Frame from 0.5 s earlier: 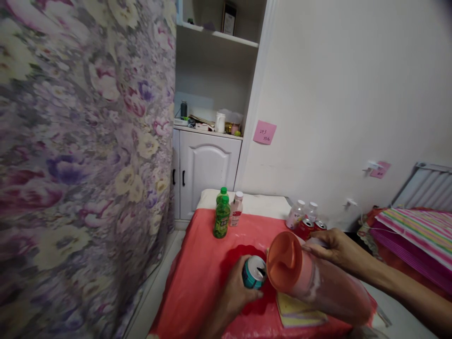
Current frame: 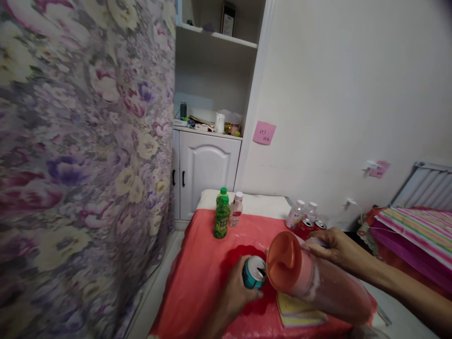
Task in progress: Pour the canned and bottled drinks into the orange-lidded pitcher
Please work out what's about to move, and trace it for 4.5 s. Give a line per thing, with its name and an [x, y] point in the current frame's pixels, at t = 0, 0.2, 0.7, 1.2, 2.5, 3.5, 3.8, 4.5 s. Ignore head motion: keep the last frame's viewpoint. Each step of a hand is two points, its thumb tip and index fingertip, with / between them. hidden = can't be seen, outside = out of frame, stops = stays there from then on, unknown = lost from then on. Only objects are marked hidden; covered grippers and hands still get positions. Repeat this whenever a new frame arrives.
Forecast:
orange-lidded pitcher: [319, 282] [319, 282] [319, 282] hidden [312, 279] [301, 252] stops
teal drink can: [254, 273] [253, 273] [253, 273] [254, 273] [247, 265] [242, 265] [244, 263] [248, 269]
left hand: [259, 298]/[255, 260] [259, 298]/[254, 260] [259, 299]/[256, 260] [259, 298]/[256, 260] [255, 282]/[246, 252] [250, 276]/[236, 251] [253, 274]/[239, 250] [256, 282]/[245, 254]

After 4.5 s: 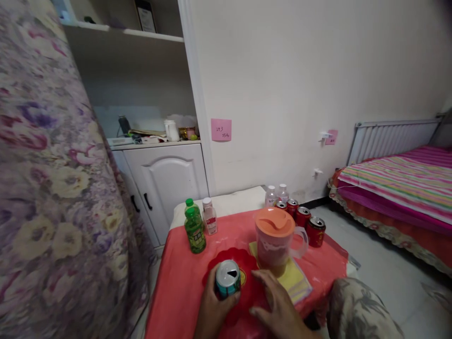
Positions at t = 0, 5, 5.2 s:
teal drink can: [228, 281] [337, 249] [337, 249]
green plastic bottle: [196, 233] [216, 268] [228, 270]
green bottle cap: [191, 212] [227, 243] [249, 255]
left hand: [237, 291]/[224, 265] [219, 279]/[207, 259] [218, 283]/[213, 261]

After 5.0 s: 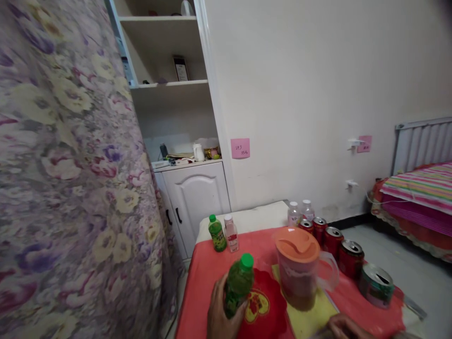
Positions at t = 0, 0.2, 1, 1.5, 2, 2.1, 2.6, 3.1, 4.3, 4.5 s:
orange-lidded pitcher: [297, 268] [297, 268] [297, 268] [297, 268] [297, 268] [297, 268] [297, 268] [297, 268] [285, 261] [280, 261]
green plastic bottle: [238, 286] [250, 290] [259, 304] [260, 304] [260, 304] [260, 304] [257, 299] [241, 287] [248, 289] [248, 290]
green bottle cap: [247, 261] [270, 276] [288, 297] [291, 298] [291, 299] [291, 299] [307, 301] [349, 304] [345, 307] [345, 307]
left hand: [241, 298]/[229, 275] [240, 303]/[234, 278] [248, 318]/[246, 288] [248, 316]/[247, 287] [248, 314]/[247, 288] [249, 316]/[247, 288] [247, 312]/[243, 285] [249, 299]/[236, 277] [255, 303]/[243, 275] [254, 303]/[244, 276]

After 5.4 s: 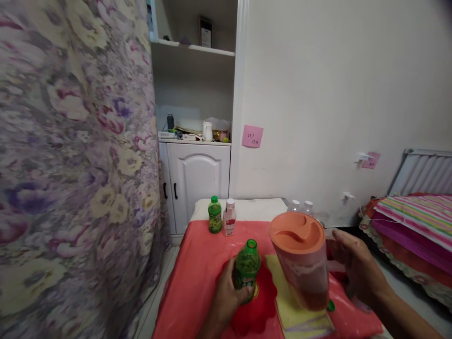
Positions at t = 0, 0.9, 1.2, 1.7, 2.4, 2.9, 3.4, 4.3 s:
orange-lidded pitcher: hidden [291, 270] [288, 267] [286, 267] [283, 262] [284, 262] [284, 261] [287, 259]
left hand: [253, 289]/[247, 258] [250, 298]/[248, 263] [250, 299]/[248, 265] stops

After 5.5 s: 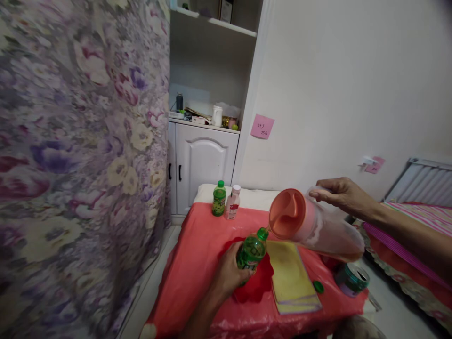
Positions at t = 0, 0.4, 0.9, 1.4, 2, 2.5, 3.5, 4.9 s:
orange-lidded pitcher: [316, 226] [316, 226] [317, 226] [317, 227] [318, 227] [317, 226] [313, 231] [297, 245]
left hand: [251, 272]/[251, 247] [251, 271]/[251, 247] [251, 273]/[251, 247] [250, 273]/[252, 247] [250, 273]/[252, 248] [250, 275]/[251, 248] [251, 274]/[252, 247] [251, 262]/[244, 240]
right hand: [311, 193]/[321, 203] [310, 194]/[319, 204] [310, 193]/[320, 203] [310, 194]/[319, 203] [310, 194]/[319, 203] [309, 195]/[318, 204] [310, 198]/[319, 209] [331, 236]/[330, 248]

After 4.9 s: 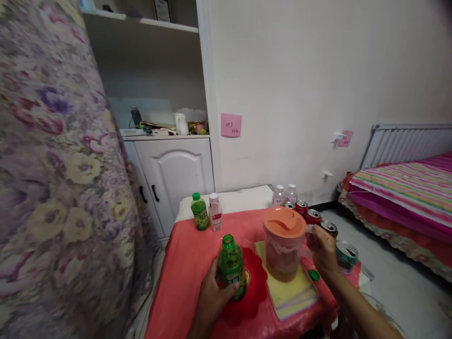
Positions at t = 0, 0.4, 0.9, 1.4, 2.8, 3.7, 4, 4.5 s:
green plastic bottle: [231, 268] [232, 268] [231, 267] [233, 270] [239, 280] stops
green bottle cap: [314, 275] [314, 275] [314, 273] [320, 275] [243, 247] [240, 245] stops
left hand: [237, 281]/[229, 256] [240, 280]/[230, 255] [240, 280]/[229, 255] [240, 284]/[230, 258] [247, 299]/[241, 262] [244, 297]/[237, 261] stops
right hand: [313, 227]/[315, 239] [315, 231]/[310, 240] [318, 279]/[315, 265] [318, 279]/[319, 278] [251, 252]/[235, 251] [239, 259]/[240, 248] [232, 258]/[233, 238] [240, 259]/[242, 248]

